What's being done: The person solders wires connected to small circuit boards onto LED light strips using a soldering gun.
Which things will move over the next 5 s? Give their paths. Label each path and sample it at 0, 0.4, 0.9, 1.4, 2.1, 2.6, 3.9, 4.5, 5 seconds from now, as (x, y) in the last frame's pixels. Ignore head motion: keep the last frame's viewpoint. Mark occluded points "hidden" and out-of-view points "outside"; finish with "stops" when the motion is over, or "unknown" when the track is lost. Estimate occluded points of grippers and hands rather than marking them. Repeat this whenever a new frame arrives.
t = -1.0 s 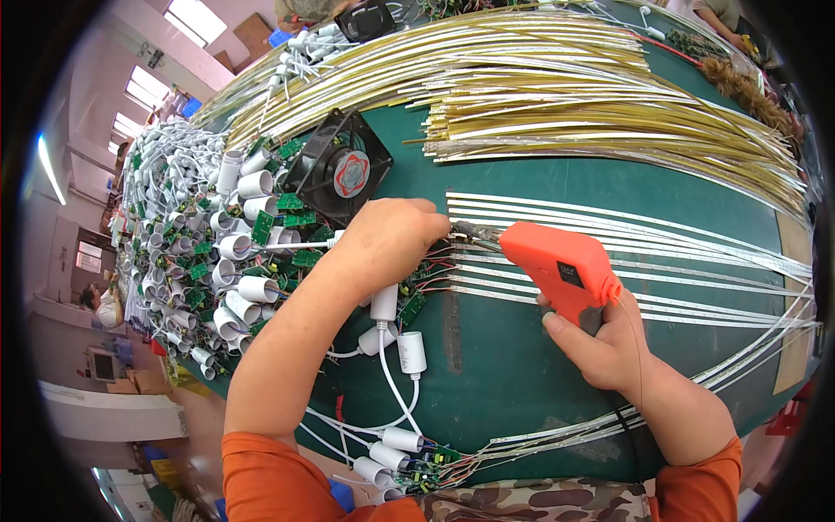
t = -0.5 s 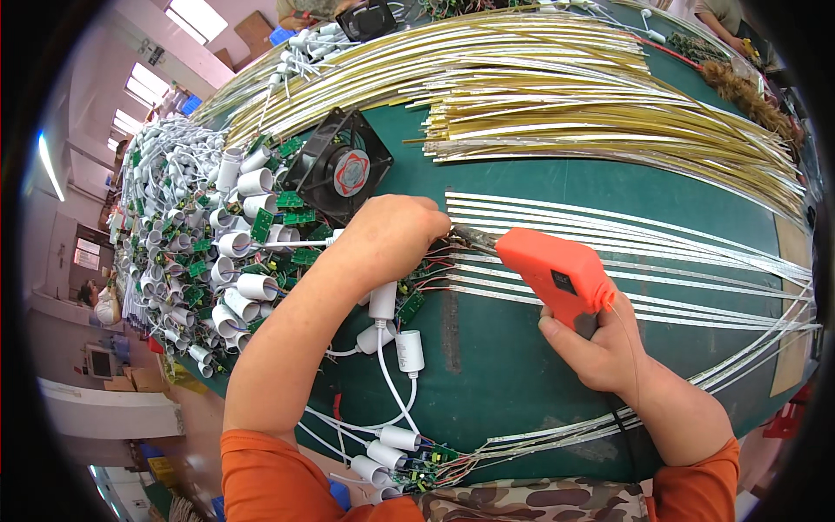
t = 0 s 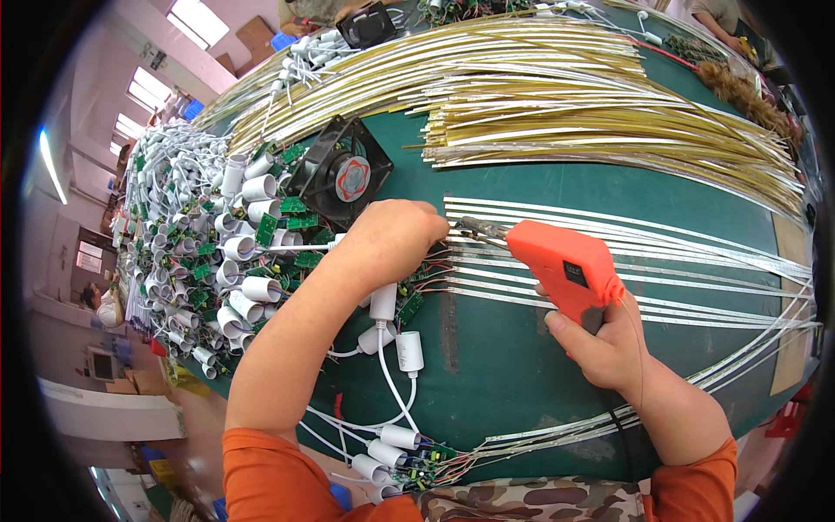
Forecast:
orange soldering gun: (558, 262) (547, 268) (542, 272) (562, 260) (565, 259) (564, 260) (542, 266) (565, 258) (565, 257)

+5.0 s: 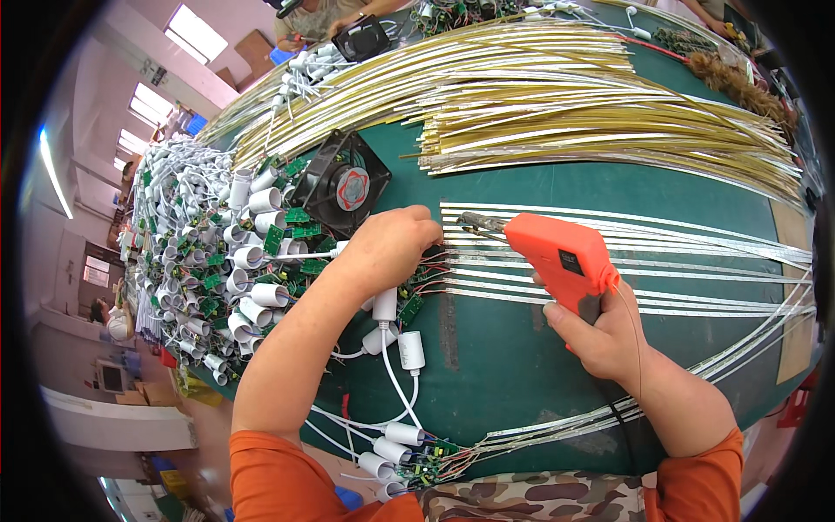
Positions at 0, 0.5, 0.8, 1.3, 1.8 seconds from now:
orange soldering gun: (556, 254) (553, 254) (557, 254) (556, 256) (540, 264)

